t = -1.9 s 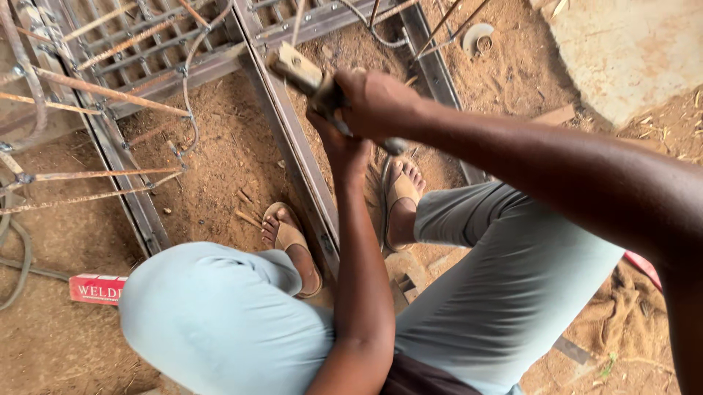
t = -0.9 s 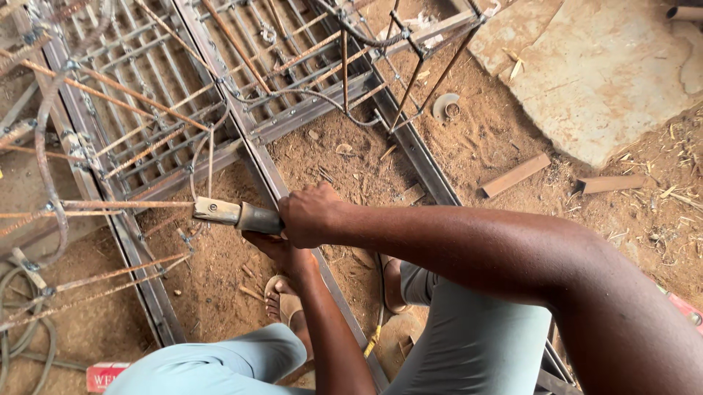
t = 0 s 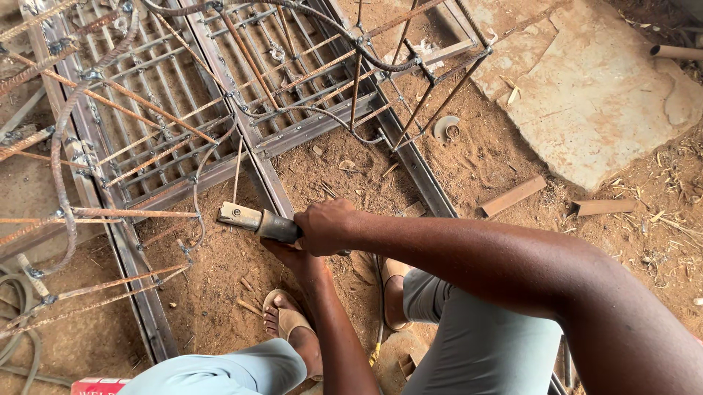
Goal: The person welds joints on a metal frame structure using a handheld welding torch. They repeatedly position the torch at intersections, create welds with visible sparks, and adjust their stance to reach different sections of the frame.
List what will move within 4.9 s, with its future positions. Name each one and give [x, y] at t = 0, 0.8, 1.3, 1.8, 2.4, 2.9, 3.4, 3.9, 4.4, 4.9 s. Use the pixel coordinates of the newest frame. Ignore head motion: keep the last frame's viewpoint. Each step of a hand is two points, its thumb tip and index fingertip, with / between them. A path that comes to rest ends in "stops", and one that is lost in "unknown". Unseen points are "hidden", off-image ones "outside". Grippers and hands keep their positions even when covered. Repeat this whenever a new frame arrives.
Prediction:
left hand: [302, 224]/[261, 230] [305, 225]/[270, 225] [307, 226]/[262, 228] [289, 233]/[272, 228] [285, 235]/[277, 227] [270, 242]/[277, 230] [268, 237]/[276, 227] [298, 225]/[277, 222] [307, 221]/[275, 218] [307, 221]/[273, 219]
right hand: [308, 239]/[313, 233] [308, 239]/[311, 231] [305, 241]/[312, 234] [299, 246]/[307, 237] [298, 250]/[306, 235] [303, 243]/[310, 234] [304, 240]/[313, 235] [301, 244]/[312, 236] [308, 238]/[315, 234] [308, 238]/[316, 233]

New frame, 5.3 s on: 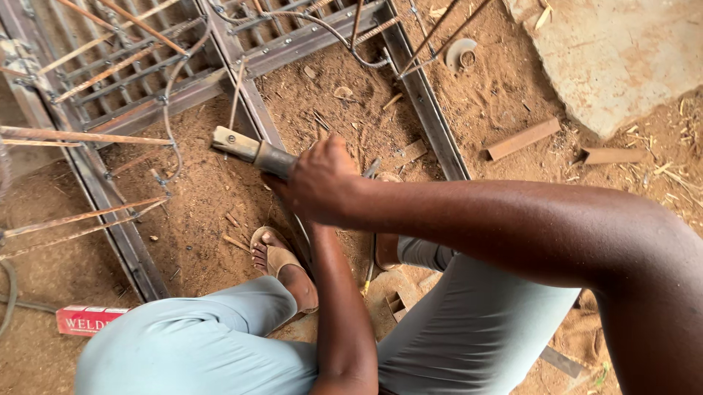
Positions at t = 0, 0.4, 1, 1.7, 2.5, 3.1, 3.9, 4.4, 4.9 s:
welding electrode holder with rod: [275, 160] [277, 155] [270, 165] [270, 172] [267, 170] [271, 170] [155, 141] [78, 43] [71, 56]
left hand: [278, 168]/[282, 161] [282, 168]/[275, 161] [303, 159]/[253, 171] [305, 157]/[259, 170] [297, 158]/[258, 171] [298, 157]/[258, 169] [195, 170]/[118, 191] [182, 181]/[107, 164] [197, 180]/[118, 164]
right hand: [294, 196]/[317, 177] [288, 206]/[309, 189] [311, 185]/[324, 182] [312, 200]/[311, 163] [310, 196]/[309, 155] [313, 191]/[298, 150] [191, 161]/[173, 133] [74, 131]/[83, 43] [76, 142]/[69, 40]

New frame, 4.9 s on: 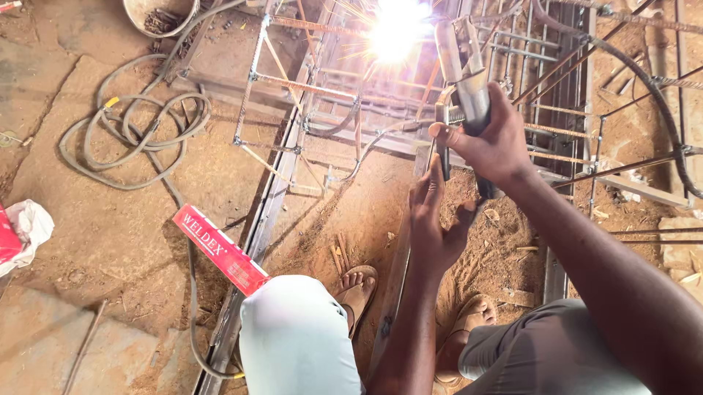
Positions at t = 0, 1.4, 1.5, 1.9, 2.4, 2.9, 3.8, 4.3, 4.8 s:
welding electrode holder with rod: [473, 101] [462, 88] [462, 86] [465, 89] [463, 90] [427, 107] [422, 112] [419, 111] [417, 111]
left hand: [474, 200]/[433, 157] [471, 196]/[424, 152] [469, 195]/[426, 153] [471, 195]/[427, 152] [461, 197]/[422, 154] [420, 183]/[396, 158] [417, 182]/[407, 161] [417, 181]/[407, 158] [414, 180]/[400, 159]
right hand: [433, 133]/[470, 92] [424, 121]/[461, 82] [427, 122]/[459, 92] [428, 123]/[458, 94] [422, 125]/[456, 72] [401, 151]/[421, 97] [400, 161]/[425, 111] [400, 160]/[422, 106] [398, 159]/[419, 108]

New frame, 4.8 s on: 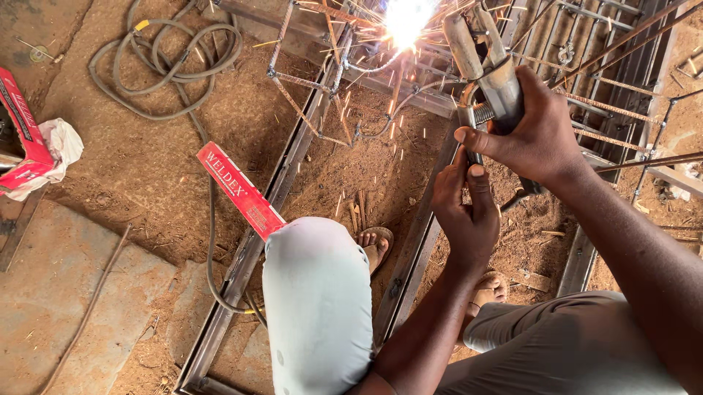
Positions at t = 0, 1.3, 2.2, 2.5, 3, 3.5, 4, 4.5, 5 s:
welding electrode holder with rod: [500, 92] [501, 90] [461, 118] [459, 118] [451, 103] [366, 53] [340, 51] stops
left hand: [478, 166]/[465, 141] [474, 166]/[469, 142] [442, 180]/[443, 158] [438, 180]/[439, 155] [421, 170]/[427, 152] [365, 146]/[344, 116] [355, 140]/[327, 118] [360, 142]/[325, 119] [369, 140]/[329, 119]
right hand: [461, 140]/[498, 90] [460, 135]/[486, 70] [435, 162]/[460, 104] [431, 164]/[456, 104] [409, 147]/[448, 85] [346, 90]/[364, 38] [321, 95]/[342, 25] [325, 92]/[341, 26] [321, 90]/[339, 49]

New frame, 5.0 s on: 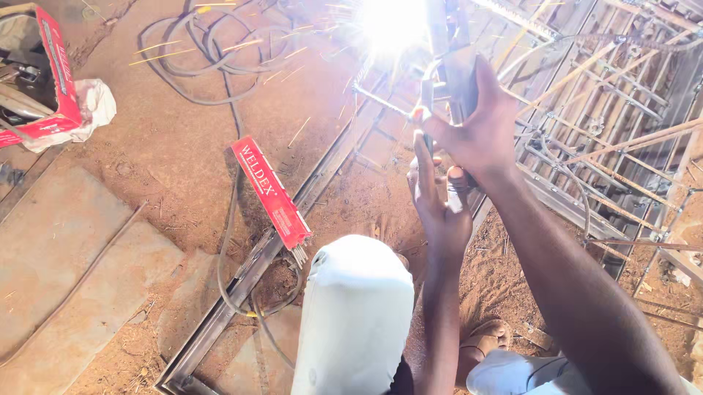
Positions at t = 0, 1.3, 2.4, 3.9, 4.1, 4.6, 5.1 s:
welding electrode holder with rod: [460, 77] [455, 77] [448, 74] [503, 181] [507, 197] [498, 220] [438, 215]
left hand: [461, 173]/[416, 138] [459, 170]/[412, 138] [452, 169]/[408, 137] [472, 229]/[460, 201] [466, 237]/[462, 215] [452, 240]/[451, 239] [420, 234]/[413, 219]
right hand: [421, 109]/[454, 74] [414, 109]/[452, 57] [409, 107]/[446, 60] [478, 199]/[504, 170] [475, 213]/[522, 187] [470, 226]/[511, 219] [417, 222]/[441, 210]

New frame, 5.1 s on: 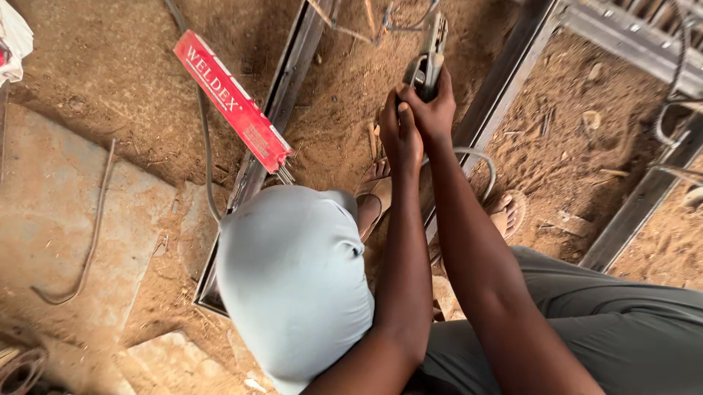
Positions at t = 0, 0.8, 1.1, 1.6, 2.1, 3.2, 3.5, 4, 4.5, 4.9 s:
welding electrode holder with rod: [426, 72] [418, 77] [418, 77] [416, 76] [415, 76] [413, 79] [423, 75] [381, 135] [358, 82] [356, 69]
left hand: [405, 104]/[397, 87] [396, 113]/[389, 95] [397, 114]/[389, 95] [394, 113]/[386, 97] [393, 109]/[391, 103] [393, 109]/[383, 98] [395, 121]/[392, 107] [365, 186]/[376, 172] [329, 133]/[329, 122] [337, 120]/[326, 112]
right hand: [402, 89]/[432, 65] [396, 94]/[425, 71] [397, 94]/[428, 70] [392, 94]/[424, 67] [395, 92]/[417, 69] [394, 94]/[411, 69] [399, 97]/[433, 74] [355, 151]/[391, 126] [335, 100]/[366, 66] [332, 88]/[364, 63]

